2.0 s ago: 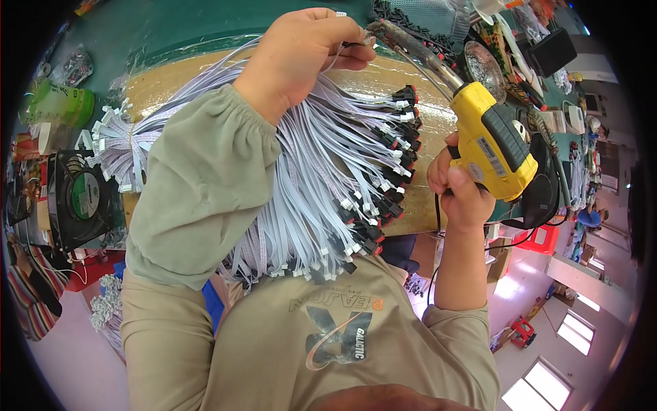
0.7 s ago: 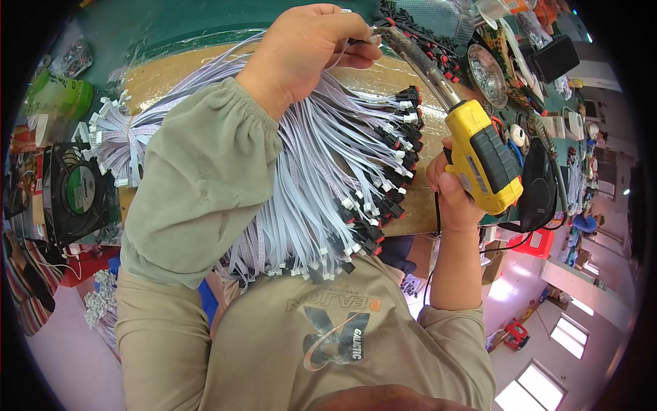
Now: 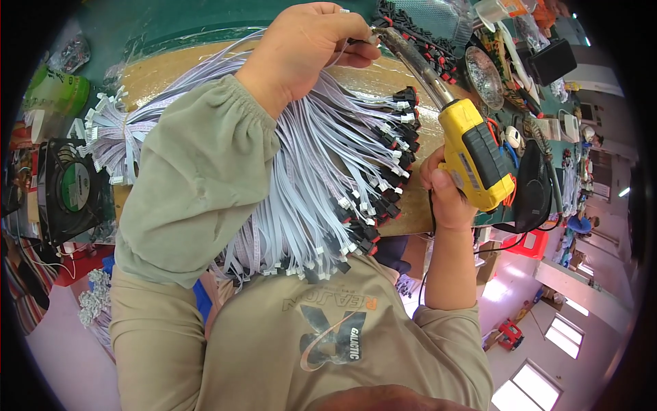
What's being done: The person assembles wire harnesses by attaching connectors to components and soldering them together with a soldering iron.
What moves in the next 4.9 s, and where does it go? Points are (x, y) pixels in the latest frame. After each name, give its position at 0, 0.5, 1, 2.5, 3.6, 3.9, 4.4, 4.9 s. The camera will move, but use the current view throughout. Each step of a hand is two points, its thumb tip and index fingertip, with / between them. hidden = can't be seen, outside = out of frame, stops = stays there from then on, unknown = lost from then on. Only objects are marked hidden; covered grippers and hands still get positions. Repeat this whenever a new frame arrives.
yellow soldering gun: (472, 147) (520, 134) (486, 70) (478, 80) (490, 87) (539, 123) (515, 151) (507, 151)
white ribbon cable with switch: (347, 43) (358, 50) (379, 69) (376, 64) (386, 66) (379, 86) hidden hidden
left hand: (362, 25)/(359, 31) (384, 38)/(377, 49) (392, 66)/(381, 70) (390, 85)/(382, 70) (387, 78)/(385, 65) (381, 74)/(382, 52) (356, 47)/(352, 39) (356, 32)/(350, 30)
right hand: (430, 171)/(441, 136) (470, 141)/(484, 104) (420, 79)/(433, 58) (410, 83)/(425, 64) (414, 86)/(428, 72) (532, 131)/(511, 116) (504, 149)/(490, 146) (491, 159)/(479, 173)

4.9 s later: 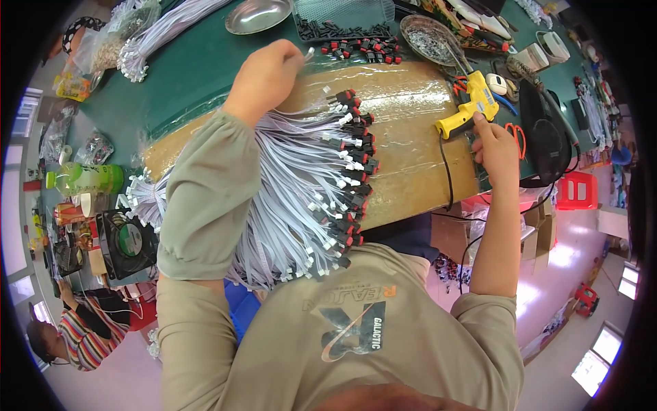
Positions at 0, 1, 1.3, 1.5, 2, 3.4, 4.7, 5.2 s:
yellow soldering gun: (477, 101) (423, 81) stops
white ribbon cable: (305, 60) (300, 72) (286, 73) (286, 74) (284, 74) (280, 69) stops
small black sleeve tubing: hidden hidden hidden hidden hidden (297, 40) (290, 47) (286, 51)
left hand: (296, 62)/(294, 62) (300, 79)/(304, 77) (288, 71)/(293, 70) (289, 74)/(291, 68) (287, 72)/(286, 68) (280, 65)/(280, 63) stops
right hand: (476, 117)/(475, 136) (333, 16)/(336, 6) (349, 27)/(341, 21) (351, 25)/(348, 20) (344, 26)/(340, 20) (296, 33)/(292, 27) (294, 39)/(289, 36) (290, 41)/(284, 40)

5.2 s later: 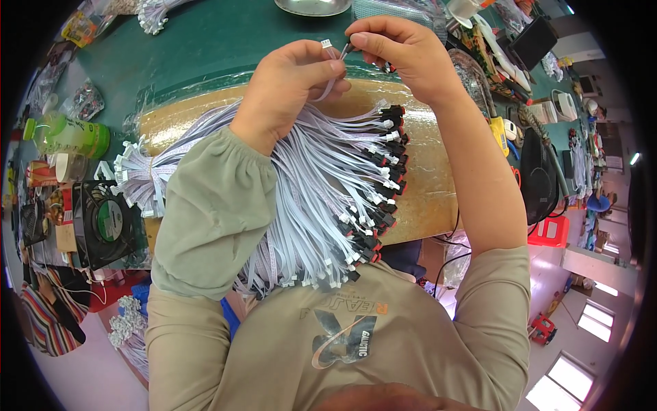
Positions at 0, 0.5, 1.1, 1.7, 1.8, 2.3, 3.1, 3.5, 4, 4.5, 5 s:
black and red push-button switch: hidden hidden hidden hidden (380, 62) (383, 57) (367, 51) stops
right hand: (357, 40)/(347, 35) (357, 41)/(344, 42) (356, 50)/(353, 46) (385, 66)/(382, 56) (385, 67)/(379, 57) (390, 61)/(383, 51) (378, 57)/(370, 46) (373, 61)/(368, 47) (371, 63)/(369, 50) (369, 64)/(367, 52) (370, 64)/(364, 47)

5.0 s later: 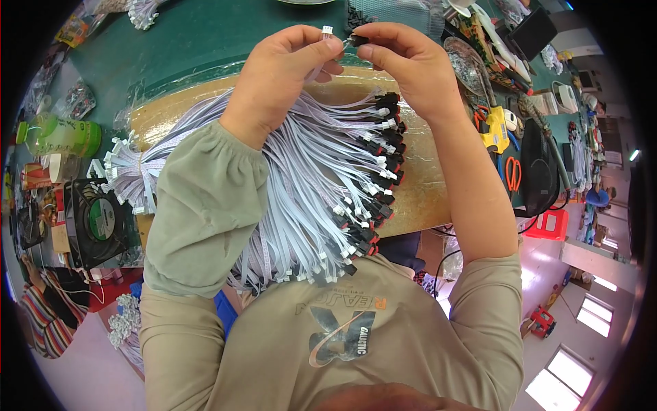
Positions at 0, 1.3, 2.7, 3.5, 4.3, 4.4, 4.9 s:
yellow soldering gun: (495, 128) (495, 128) (494, 128) (485, 135) (459, 130) (458, 131) (463, 142)
white ribbon cable: (327, 45) (323, 56) (312, 57) stops
black and red push-button switch: (358, 41) (352, 51) (342, 41) stops
left hand: (337, 42)/(337, 46) (334, 49)/(333, 56) (324, 44)/(327, 50) (326, 44)/(324, 52) (326, 43)/(321, 53) (325, 43)/(322, 53) (324, 41)/(326, 49)
right hand: (365, 50)/(359, 34) (363, 59)/(353, 43) (481, 135)/(479, 156) (456, 178)/(449, 122) (427, 166)/(429, 134) (426, 165)/(428, 136) (433, 177)/(432, 125)

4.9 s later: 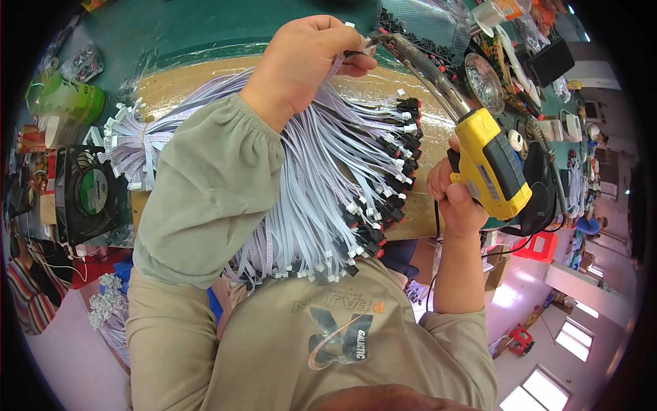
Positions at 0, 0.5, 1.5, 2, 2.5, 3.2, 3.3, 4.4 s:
yellow soldering gun: (487, 157) (470, 158) (464, 156) (532, 166) (503, 155) stops
white ribbon cable: (342, 54) (343, 55) (344, 54) (354, 45) (359, 46) (386, 59) (383, 58) (365, 54)
black and red push-button switch: (377, 37) (378, 37) (377, 35) (384, 39) (379, 52) (415, 70) (414, 70) (395, 65)
left hand: (360, 36)/(360, 44) (361, 35)/(361, 44) (361, 33)/(358, 43) (367, 39)/(361, 47) (373, 49)/(371, 52) (390, 75)/(384, 68) (388, 75)/(380, 67) (381, 77)/(375, 61)
right hand: (448, 186)/(450, 136) (430, 183)/(442, 144) (424, 179)/(432, 159) (532, 177)/(515, 160) (501, 165)/(488, 175) (420, 79)/(415, 65) (421, 78)/(417, 63) (403, 76)/(400, 67)

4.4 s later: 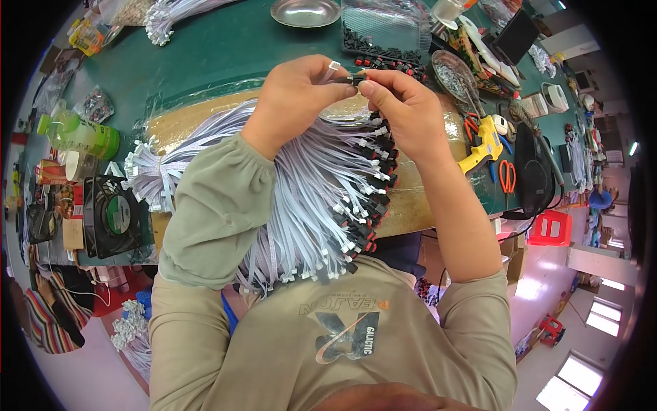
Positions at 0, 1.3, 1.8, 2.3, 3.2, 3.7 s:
bundle of white ribbon cables: (287, 187) (287, 187) (287, 187) (256, 188) (491, 240) hidden
white ribbon cable: (331, 75) (357, 99) hidden hidden hidden hidden
black and red push-button switch: (358, 79) (375, 104) hidden hidden hidden hidden
left hand: (347, 92)/(342, 79) (361, 113)/(355, 99) (296, 93)/(284, 69) (192, 265)/(177, 259) (187, 247)/(180, 236) (293, 194)/(292, 175)
right hand: (365, 87)/(363, 79) (381, 112)/(380, 102) (333, 92)/(331, 68) (173, 198)/(194, 140) unknown

